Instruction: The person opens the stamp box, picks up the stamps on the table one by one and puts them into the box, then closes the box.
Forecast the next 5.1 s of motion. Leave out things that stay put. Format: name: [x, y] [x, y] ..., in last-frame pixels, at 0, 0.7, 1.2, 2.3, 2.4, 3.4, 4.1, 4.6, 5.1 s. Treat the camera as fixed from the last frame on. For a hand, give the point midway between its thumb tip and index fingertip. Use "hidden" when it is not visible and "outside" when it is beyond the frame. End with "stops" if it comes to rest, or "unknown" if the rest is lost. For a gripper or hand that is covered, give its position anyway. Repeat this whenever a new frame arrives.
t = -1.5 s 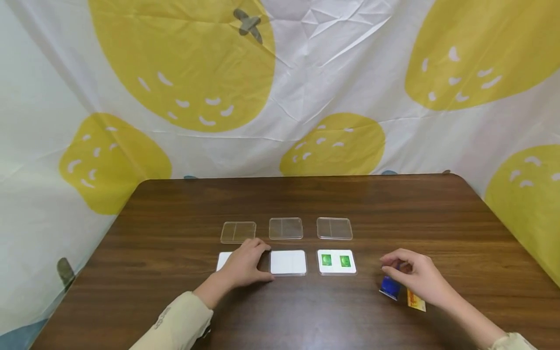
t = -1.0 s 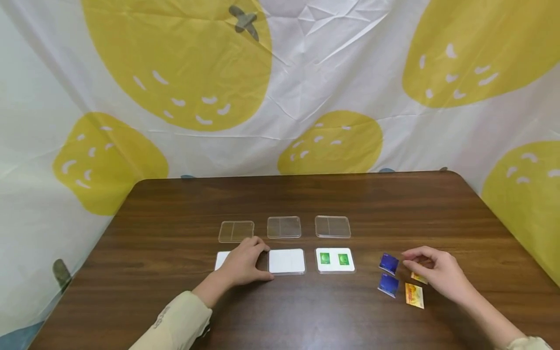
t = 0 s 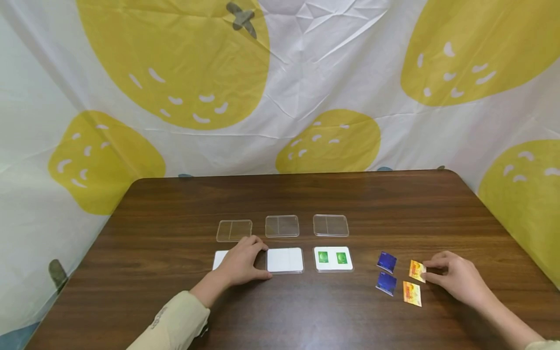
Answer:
orange-yellow stamp: [417, 270] [417, 270] [410, 258] [298, 258] [296, 258] stops
right hand: [416, 265] [418, 261] [414, 248] [307, 247] [305, 247] [300, 246] [300, 245] [337, 242] [381, 261]

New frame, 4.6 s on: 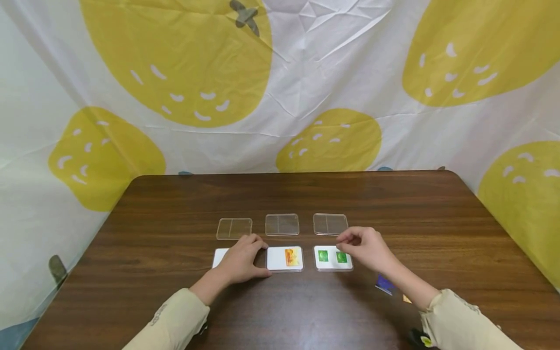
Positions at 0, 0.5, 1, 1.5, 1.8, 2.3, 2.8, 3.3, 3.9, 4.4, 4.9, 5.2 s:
orange-yellow stamp: [407, 298] [407, 298] [407, 298] [410, 292] [410, 291] [410, 290] [410, 291] [411, 291] [417, 291] [410, 281] [353, 250] [317, 246]
right hand: [337, 241] [381, 260] [407, 282] [409, 284] [409, 286] [409, 286] [410, 281] [411, 282] [415, 278] [411, 268] [359, 239] [325, 234]

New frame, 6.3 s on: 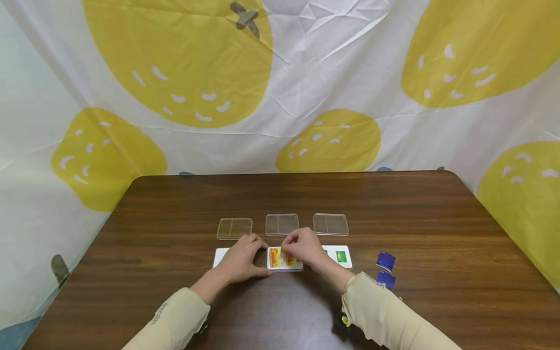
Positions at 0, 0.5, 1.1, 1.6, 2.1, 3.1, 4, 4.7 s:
left hand: [273, 256] [273, 256] [273, 256] [273, 256] [255, 250] [226, 257] stops
right hand: [288, 245] [287, 244] [285, 245] [287, 237] [332, 241] [393, 255] [387, 256] [391, 252]

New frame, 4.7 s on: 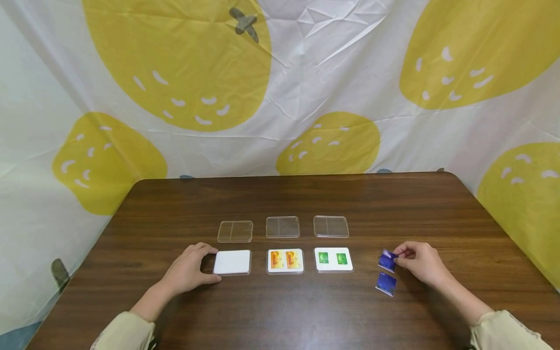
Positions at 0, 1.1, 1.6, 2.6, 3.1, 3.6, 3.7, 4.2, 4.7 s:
dark blue stamp: [387, 260] [317, 248] [262, 251] [240, 259] stops
right hand: [391, 254] [328, 237] [272, 240] [252, 247] [251, 248] [252, 244] [255, 242] [312, 244] [373, 265]

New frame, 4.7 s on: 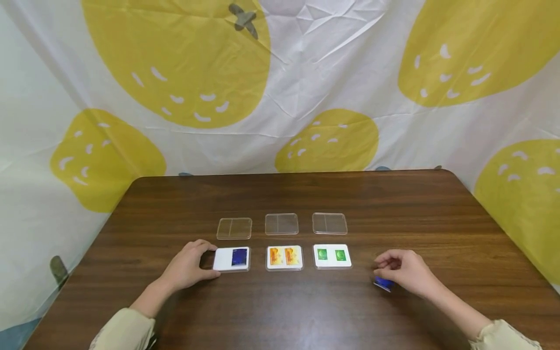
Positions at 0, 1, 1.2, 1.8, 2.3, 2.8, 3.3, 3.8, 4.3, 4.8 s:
dark blue stamp: [383, 282] [383, 279] [382, 279] [383, 278] [383, 274] [384, 271] [381, 274] [357, 263] [279, 253] [229, 255]
right hand: [371, 262] [381, 274] [381, 274] [380, 272] [380, 269] [384, 264] [384, 263] [360, 252] [286, 242] [239, 243]

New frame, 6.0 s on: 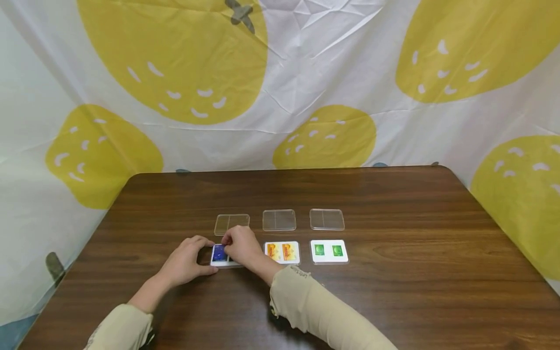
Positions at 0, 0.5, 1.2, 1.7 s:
left hand: [223, 252] [223, 252] [233, 247] [291, 244]
right hand: [232, 242] [238, 237] [309, 235] [339, 218]

